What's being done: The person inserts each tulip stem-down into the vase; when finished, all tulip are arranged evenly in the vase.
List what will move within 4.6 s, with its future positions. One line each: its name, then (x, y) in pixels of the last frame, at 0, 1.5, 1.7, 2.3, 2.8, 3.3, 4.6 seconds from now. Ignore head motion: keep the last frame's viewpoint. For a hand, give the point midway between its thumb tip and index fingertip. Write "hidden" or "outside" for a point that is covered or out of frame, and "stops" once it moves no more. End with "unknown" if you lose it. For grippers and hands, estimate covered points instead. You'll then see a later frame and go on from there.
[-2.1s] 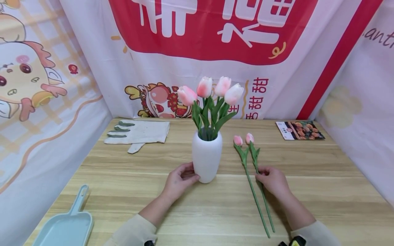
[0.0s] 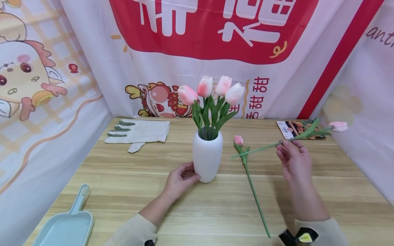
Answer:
pale pink tulip: (289, 140) (271, 113) (262, 112) (218, 116) (202, 126) stops
right hand: (283, 139) (251, 121) (241, 123) (210, 130) (200, 129) (201, 130) (246, 167)

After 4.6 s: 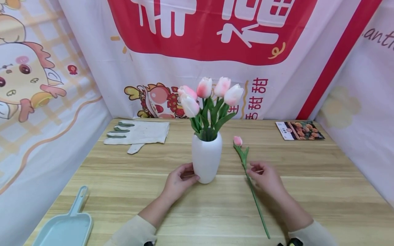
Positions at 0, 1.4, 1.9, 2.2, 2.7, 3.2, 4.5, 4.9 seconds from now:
deeper pink tulip: (247, 174) (263, 163) (273, 157) (282, 152) (299, 141) (310, 125) (234, 116) (222, 122)
right hand: (245, 167) (258, 161) (269, 157) (276, 152) (293, 138) (296, 124) (224, 126) (214, 131)

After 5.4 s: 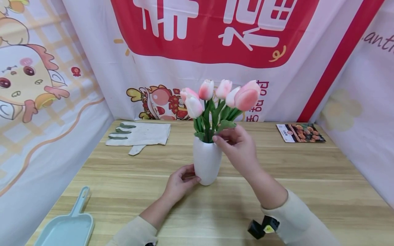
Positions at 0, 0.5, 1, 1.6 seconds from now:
right hand: (214, 133) (213, 134) (207, 139) (216, 142)

